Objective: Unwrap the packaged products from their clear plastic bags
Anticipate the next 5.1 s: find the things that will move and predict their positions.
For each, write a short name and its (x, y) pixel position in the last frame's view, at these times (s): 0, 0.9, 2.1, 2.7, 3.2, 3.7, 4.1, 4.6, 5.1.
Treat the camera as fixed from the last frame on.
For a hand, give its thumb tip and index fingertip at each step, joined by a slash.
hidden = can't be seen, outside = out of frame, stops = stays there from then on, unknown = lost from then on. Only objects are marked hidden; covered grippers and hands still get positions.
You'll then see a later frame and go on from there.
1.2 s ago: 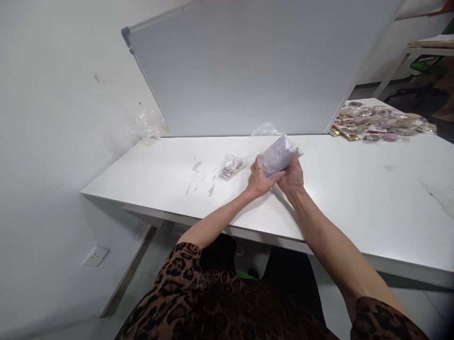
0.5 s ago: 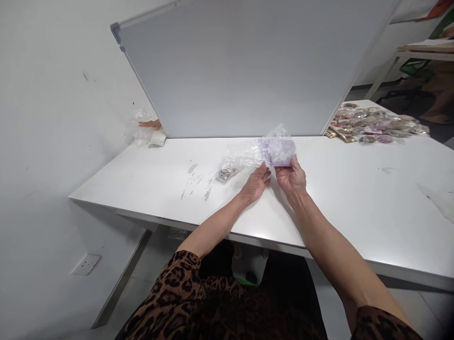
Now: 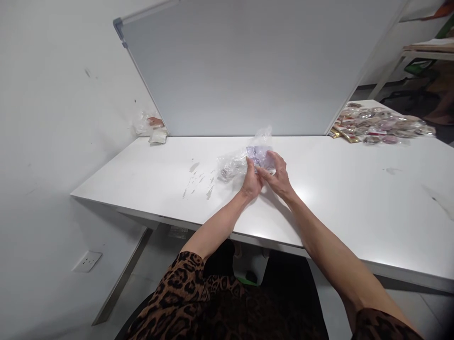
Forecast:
purple sachets: (260, 157) (274, 169) (261, 172) (276, 167) (276, 167) (277, 174) (277, 180) (266, 185) (266, 185)
clear plastic bag: (253, 153) (286, 175) (274, 187) (285, 178) (288, 161) (302, 174) (308, 172) (337, 132) (256, 201)
left hand: (247, 155)/(266, 154) (246, 155)/(259, 160) (246, 152)/(260, 162) (273, 163)/(271, 158) (268, 167)/(272, 165) unknown
right hand: (259, 168)/(267, 154) (334, 149)/(337, 147) (291, 154)/(291, 163) (314, 149)/(310, 159) (327, 151)/(322, 155) (350, 153)/(353, 141) (342, 144)/(339, 144) (398, 96)/(388, 96) (274, 155)/(262, 154)

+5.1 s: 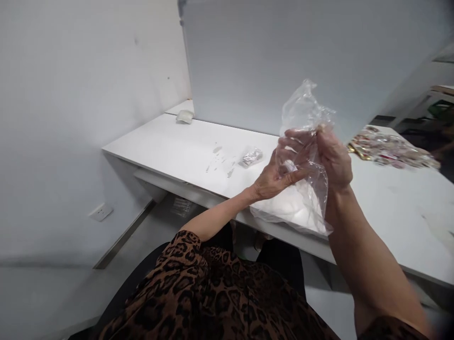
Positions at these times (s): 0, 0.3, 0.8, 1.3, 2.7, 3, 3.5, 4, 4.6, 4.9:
purple sachets: (288, 169) (288, 169) (288, 169) (296, 172) (308, 180) stops
clear plastic bag: (299, 162) (241, 144) (193, 140) (192, 145) (190, 149) stops
clear plastic bag: (250, 157) (250, 157) (250, 157) (250, 157) (269, 153) (274, 149) (265, 138) (281, 151) (274, 143) (270, 158)
small dark brown wrapped snack: (248, 160) (248, 160) (248, 160) (248, 160) hidden (263, 160) (248, 155) (263, 154) (259, 148) (269, 168)
small brown wrapped snack: hidden hidden hidden hidden hidden hidden (261, 145) (280, 154) (279, 150) (281, 156)
left hand: (302, 171)/(295, 142) (218, 142)/(219, 133) (191, 147)/(186, 144) (204, 147)/(196, 141) (269, 161)/(258, 145) (263, 152)/(263, 154) (242, 145)/(248, 147) (261, 150)/(250, 142) (232, 139)/(247, 140) (236, 136)/(241, 139)
right hand: (325, 129)/(310, 131) (295, 155)/(292, 148) (280, 173)/(284, 171) (288, 179)/(290, 174) (284, 143)/(286, 153) (295, 142)/(294, 148) (300, 142)/(294, 147) (283, 147)/(286, 151) stops

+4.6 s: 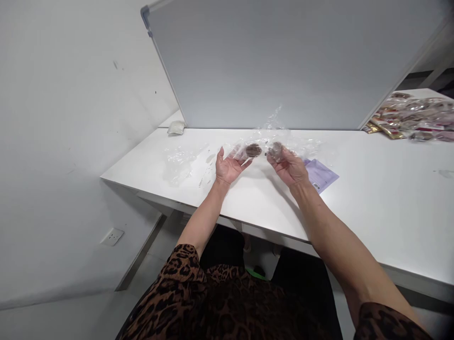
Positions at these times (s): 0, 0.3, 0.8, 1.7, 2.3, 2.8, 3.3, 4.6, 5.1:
clear plastic bag: (268, 143) (268, 160) (251, 166) (252, 169) (245, 164) (240, 149) (233, 132) hidden (219, 165)
small dark brown wrapped snack: (253, 150) (268, 171) (254, 175) (253, 178) (244, 175) (269, 179) (268, 175) (234, 190) (234, 190)
small brown wrapped snack: (275, 150) (280, 156) (252, 157) (253, 166) (246, 161) (266, 163) hidden (223, 171) (223, 171)
left hand: (220, 147)/(238, 144) (222, 143)/(232, 144) (246, 151)/(249, 155) (252, 142)/(250, 149) (235, 138)/(239, 140) (263, 102)/(266, 102) (224, 73)/(233, 72) unknown
right hand: (278, 147)/(282, 144) (280, 148)/(282, 148) (272, 150)/(277, 147) (263, 161)/(269, 163) (294, 147)/(290, 138) (271, 159)/(271, 155) (276, 162)/(272, 154) (273, 162)/(273, 160) (269, 169)/(270, 167)

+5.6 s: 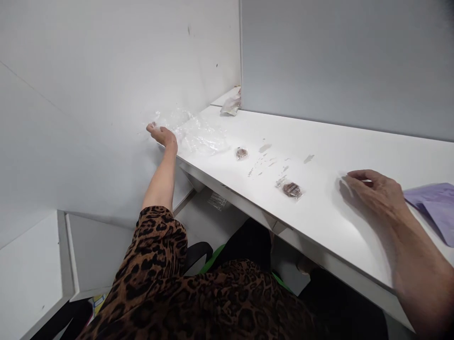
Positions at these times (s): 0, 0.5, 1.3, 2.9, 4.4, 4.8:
purple sachets: (434, 208) (434, 208) (434, 208) (434, 208) (445, 204) outside
clear plastic bag: (219, 139) (205, 133) (208, 129) stops
clear plastic bag: (229, 143) (195, 131) (200, 131) stops
right hand: (345, 182)/(348, 179) (346, 181)/(347, 180) (293, 188)/(287, 179) unknown

